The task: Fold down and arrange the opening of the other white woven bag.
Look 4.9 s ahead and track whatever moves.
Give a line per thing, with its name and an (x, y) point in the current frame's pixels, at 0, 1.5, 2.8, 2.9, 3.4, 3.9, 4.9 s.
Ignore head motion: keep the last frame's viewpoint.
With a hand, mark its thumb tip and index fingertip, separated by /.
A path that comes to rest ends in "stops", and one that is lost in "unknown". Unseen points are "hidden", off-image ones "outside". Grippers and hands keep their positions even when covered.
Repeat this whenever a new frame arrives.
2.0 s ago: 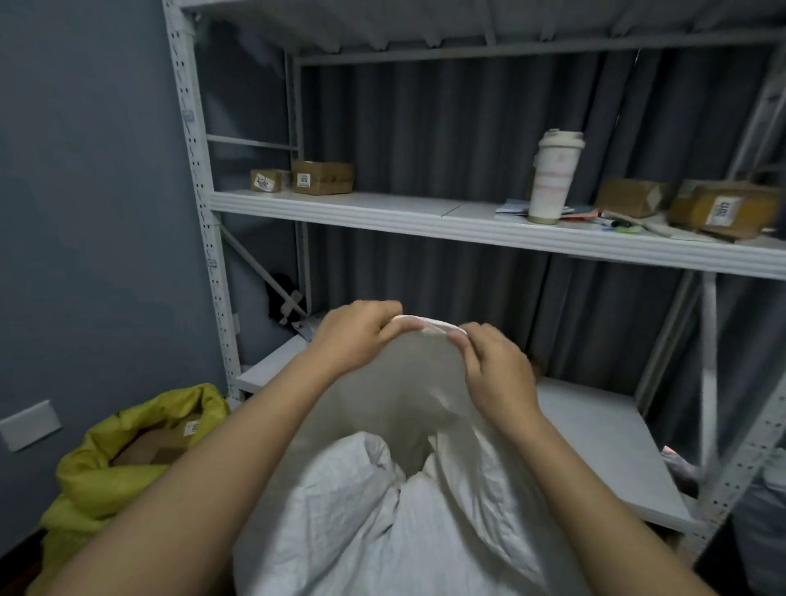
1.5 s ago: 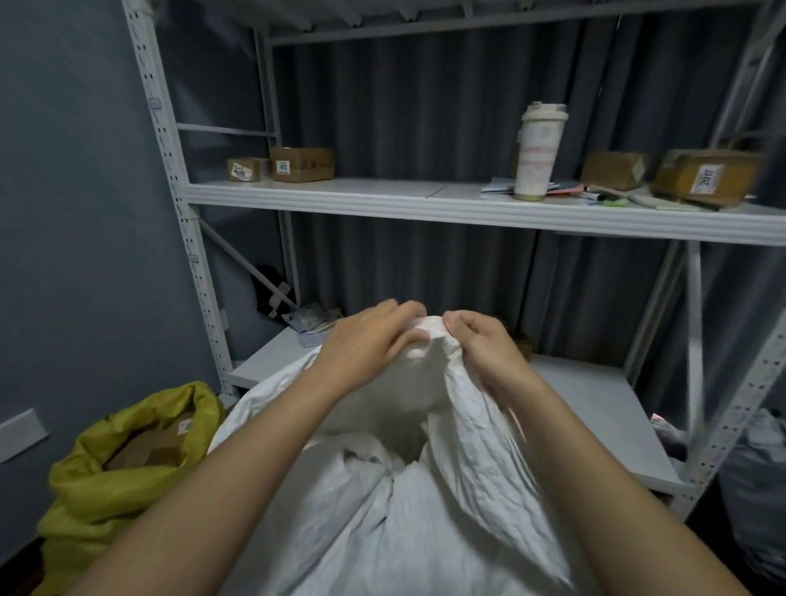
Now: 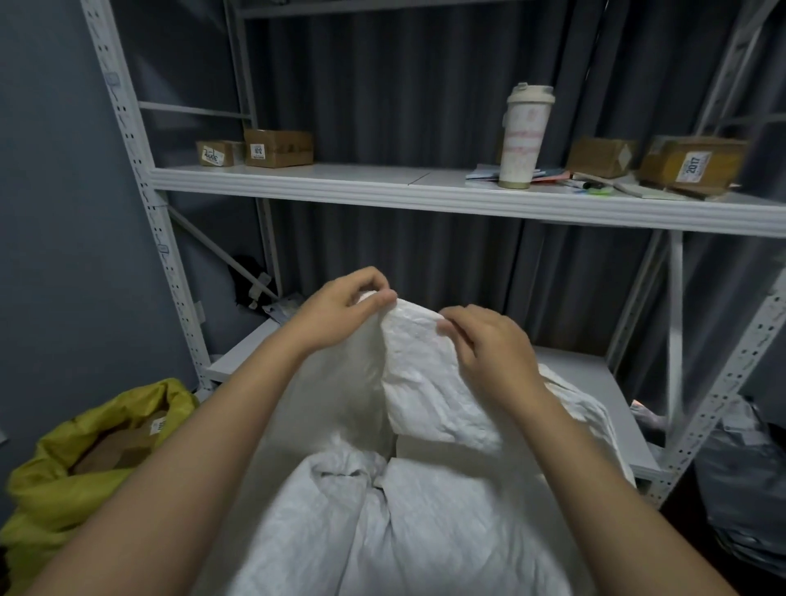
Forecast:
white woven bag with red and blue print: (399, 461) (400, 456) (321, 490) (319, 485) (330, 439) (337, 432) (351, 421)
left hand: (401, 293)/(394, 296) (405, 317)/(366, 309) (351, 348)/(336, 330) (334, 340)/(330, 316) (358, 278)/(359, 290) (363, 297)/(357, 262) (377, 310)/(405, 293)
right hand: (440, 319)/(438, 317) (440, 312)/(436, 318) (339, 346)/(330, 336) (334, 344)/(320, 325) (372, 327)/(371, 318) (365, 321)/(353, 323) (385, 309)/(396, 294)

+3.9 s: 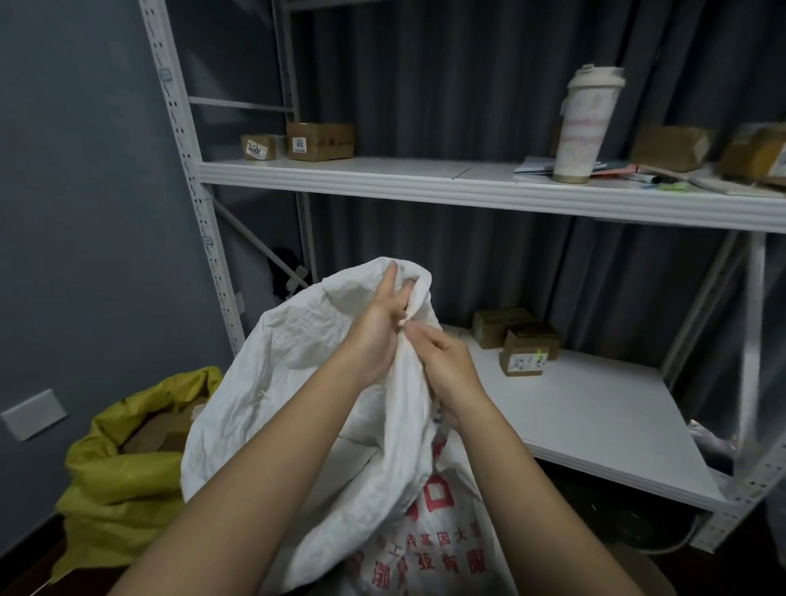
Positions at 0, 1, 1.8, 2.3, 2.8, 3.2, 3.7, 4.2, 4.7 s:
white woven bag with red and blue print: (375, 442) (389, 433) (409, 421) (394, 418) (408, 400) (425, 396) (426, 384) (426, 376) (430, 393)
left hand: (406, 300)/(400, 261) (422, 315)/(453, 298) (394, 269)/(403, 274) (375, 310)/(378, 309) (384, 280)/(382, 270) (435, 273)/(437, 286) (419, 242)/(420, 230) (425, 255)/(423, 246) (430, 298)/(415, 280)
right hand: (407, 326)/(394, 327) (429, 313)/(441, 297) (429, 279)/(443, 248) (412, 297)/(397, 266) (450, 288)/(429, 263) (495, 289)/(455, 267) (512, 258)/(480, 219) (469, 282)/(469, 205) (460, 303)/(439, 281)

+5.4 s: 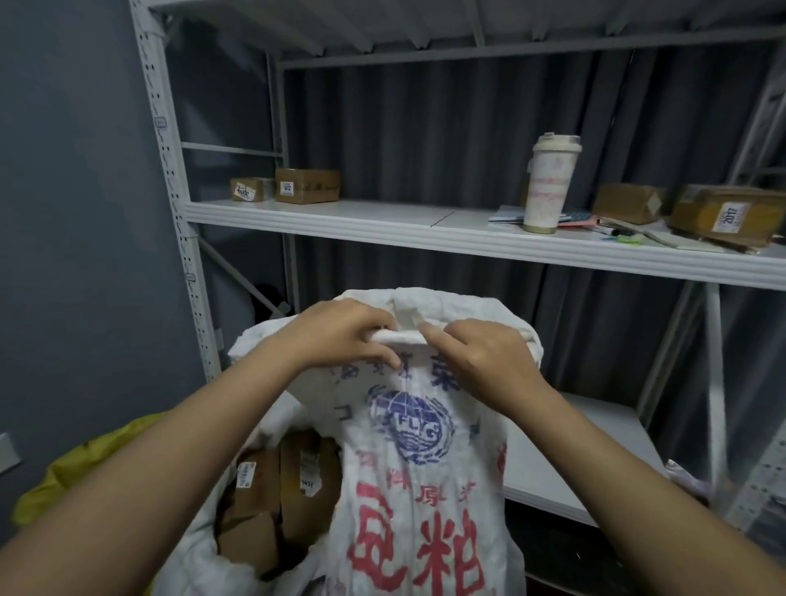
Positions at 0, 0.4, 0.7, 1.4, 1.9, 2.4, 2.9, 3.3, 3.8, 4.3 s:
white woven bag with red and blue print: (418, 436) (432, 434) (431, 435) (443, 434) (438, 447) (435, 467) (430, 509) (422, 553) (416, 584) outside
left hand: (402, 355)/(390, 342) (400, 360)/(392, 353) (404, 345)/(401, 315) (400, 302)/(377, 286) (393, 316)/(380, 319) (385, 345)/(381, 351) (381, 414)/(395, 400) (376, 419)/(360, 408) (407, 445)/(389, 425) (389, 431)/(387, 444)
right hand: (448, 354)/(427, 333) (444, 343)/(428, 331) (419, 333)/(421, 341) (434, 321)/(435, 313) (409, 334)/(414, 330) (397, 364)/(400, 360) (416, 389)/(382, 354) (403, 425)/(397, 409) (395, 442)/(411, 446) (413, 435)/(423, 441)

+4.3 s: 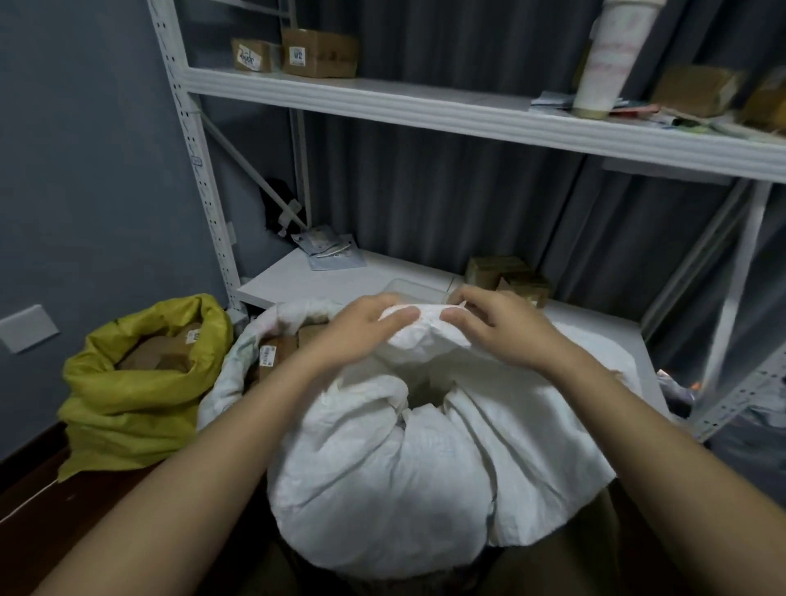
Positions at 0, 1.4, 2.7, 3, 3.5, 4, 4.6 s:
white woven bag with red and blue print: (424, 442) (402, 439) (406, 394) (405, 383) (407, 386) (408, 380) (404, 373)
left hand: (419, 304)/(415, 318) (417, 267)/(399, 282) (423, 264)/(424, 213) (451, 252)/(440, 234) (460, 248)/(470, 242) (447, 268)/(457, 274) (439, 263)/(452, 258)
right hand: (442, 309)/(451, 317) (465, 299)/(458, 318) (448, 279)/(438, 273) (454, 272)/(452, 258) (455, 299)/(453, 276) (461, 303)/(445, 281) (452, 268)/(439, 271)

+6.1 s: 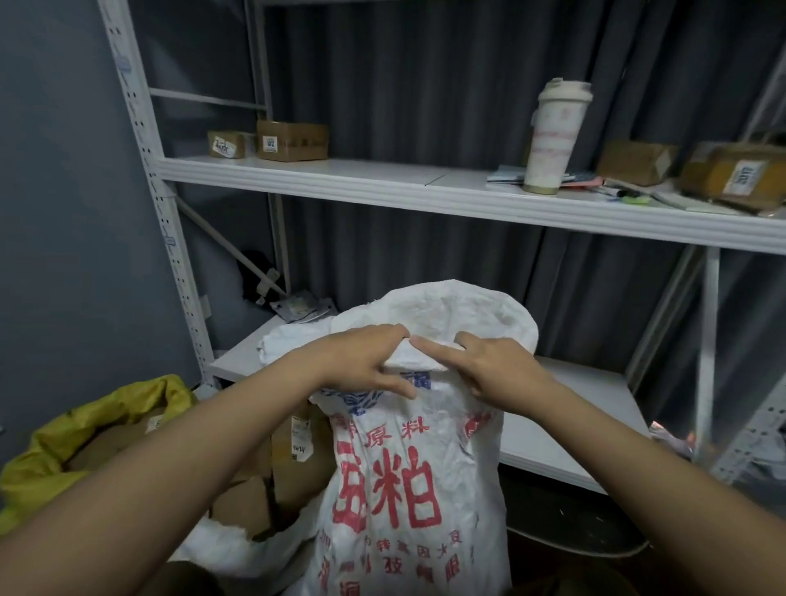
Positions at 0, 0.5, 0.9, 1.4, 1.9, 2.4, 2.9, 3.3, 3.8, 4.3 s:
white woven bag with red and blue print: (411, 436) (425, 447) (427, 466) (427, 478) (435, 488) (422, 508) (417, 534) (395, 556) (389, 593) outside
left hand: (418, 383)/(406, 351) (414, 362)/(407, 356) (439, 380)/(431, 403) (435, 427)/(424, 424) (399, 365)/(367, 357) (404, 370)/(413, 371) (402, 418)/(391, 414) (392, 432)/(372, 416) (404, 454)/(387, 411) (376, 456)/(365, 475)
right hand: (455, 368)/(411, 330) (450, 377)/(438, 367) (483, 377)/(450, 355) (453, 412)/(449, 408) (444, 402)/(436, 380) (431, 404)/(409, 366) (429, 425)/(428, 394) (422, 442)/(413, 405) (400, 482)/(399, 466) (428, 507)/(424, 480)

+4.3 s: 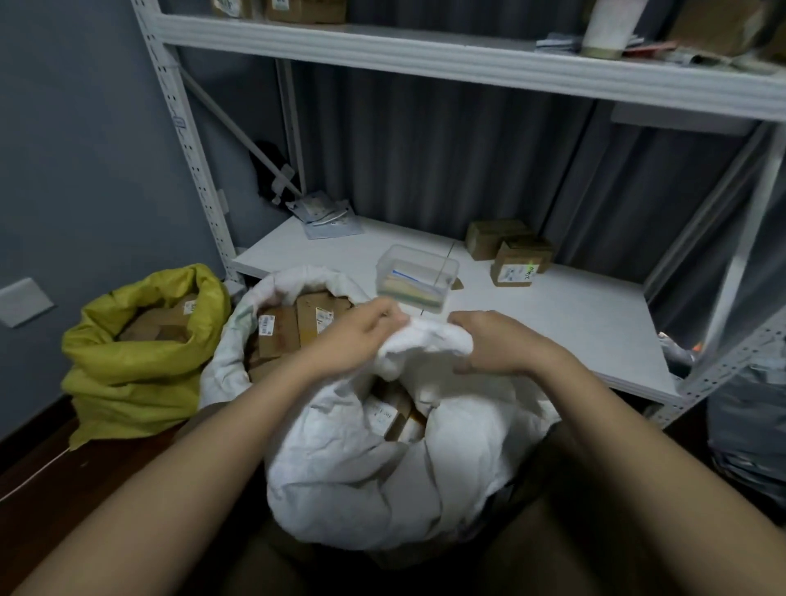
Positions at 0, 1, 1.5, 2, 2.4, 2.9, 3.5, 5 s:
white woven bag with red and blue print: (399, 442) (388, 484) (401, 477) (397, 478) (395, 403) (396, 359) (400, 359) (403, 360)
left hand: (411, 313)/(400, 329) (435, 331)/(418, 352) (428, 322)/(416, 313) (433, 274)/(420, 303) (444, 172)/(413, 190) (426, 198)/(416, 194) (437, 196)/(425, 186) (429, 278)/(431, 282)
right hand: (454, 363)/(451, 342) (434, 372)/(437, 346) (432, 357)/(441, 350) (440, 343)/(439, 333) (455, 226)/(432, 226) (429, 228)/(418, 216) (433, 231)/(423, 220) (453, 272)/(436, 237)

